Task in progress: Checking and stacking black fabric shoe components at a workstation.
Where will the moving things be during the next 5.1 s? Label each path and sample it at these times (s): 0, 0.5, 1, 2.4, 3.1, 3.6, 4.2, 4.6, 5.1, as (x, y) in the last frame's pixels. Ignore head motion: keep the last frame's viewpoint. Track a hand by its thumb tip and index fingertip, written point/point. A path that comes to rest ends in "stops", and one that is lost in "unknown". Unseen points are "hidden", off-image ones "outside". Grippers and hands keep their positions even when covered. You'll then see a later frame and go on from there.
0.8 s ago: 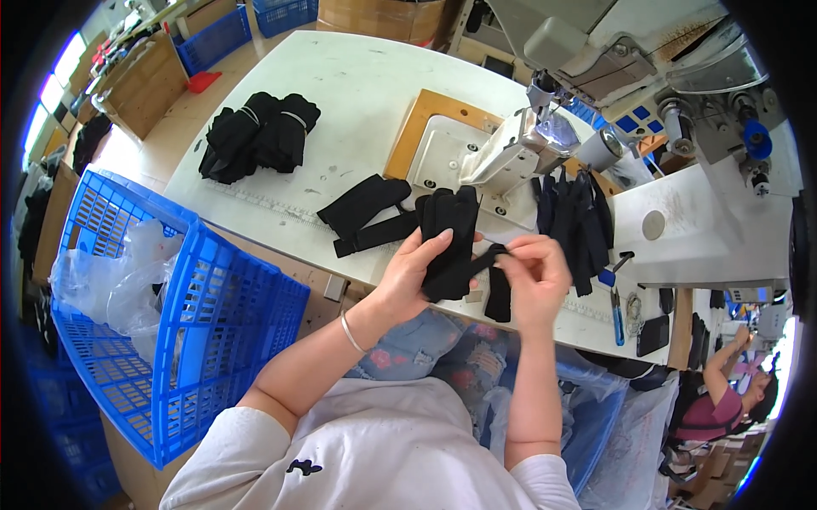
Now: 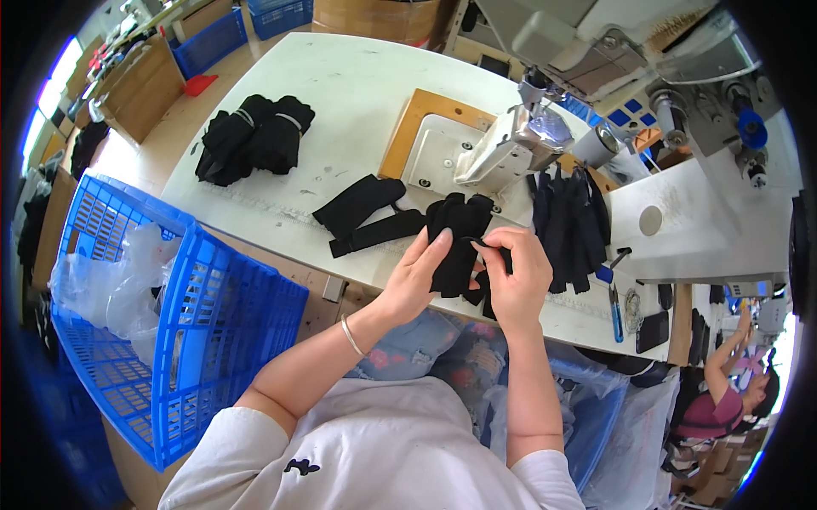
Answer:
left hand: (447, 235)/(465, 222) (447, 231)/(467, 224) (454, 233)/(465, 223) (448, 235)/(470, 230) (448, 232)/(469, 235) (442, 221)/(472, 220) (446, 232)/(472, 228) (433, 220)/(469, 229) (432, 217)/(468, 218)
right hand: (477, 246)/(488, 228) (482, 243)/(490, 233) (506, 258)/(511, 239) (466, 250)/(470, 221) (474, 249)/(479, 243) (516, 250)/(519, 231) (467, 227)/(472, 213) (482, 236)/(481, 229) (518, 251)/(523, 236)

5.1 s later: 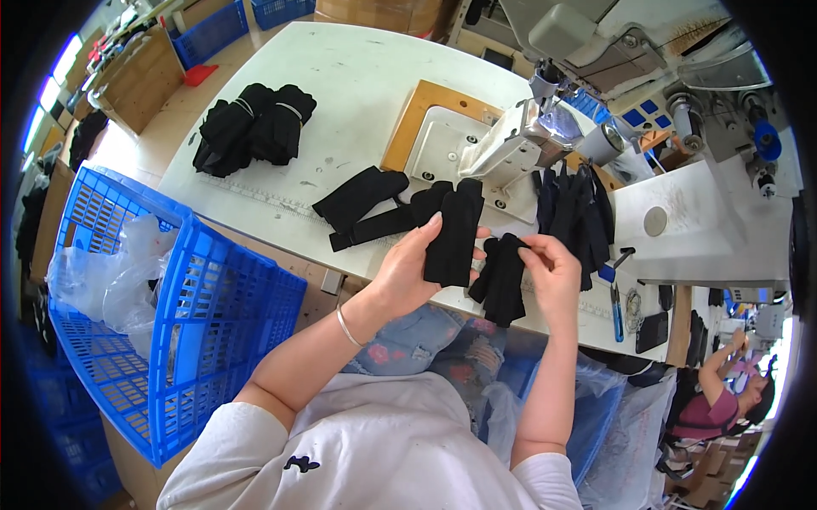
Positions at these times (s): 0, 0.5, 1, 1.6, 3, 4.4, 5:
stack of black fabric pieces: (500, 279) (500, 279) (500, 279) (500, 279) (500, 279) (504, 273) (525, 285)
left hand: (436, 213)/(473, 215) (442, 223)/(470, 226) (452, 234)/(473, 231) (461, 234)/(478, 220) (459, 227)/(476, 217) (491, 327)/(490, 299) (521, 317)/(504, 264)
right hand: (522, 250)/(527, 234) (472, 236)/(485, 229) (493, 233)/(503, 231) (496, 236)/(508, 220) (519, 244)/(532, 235) (496, 260)/(520, 244) (513, 284)/(512, 258)

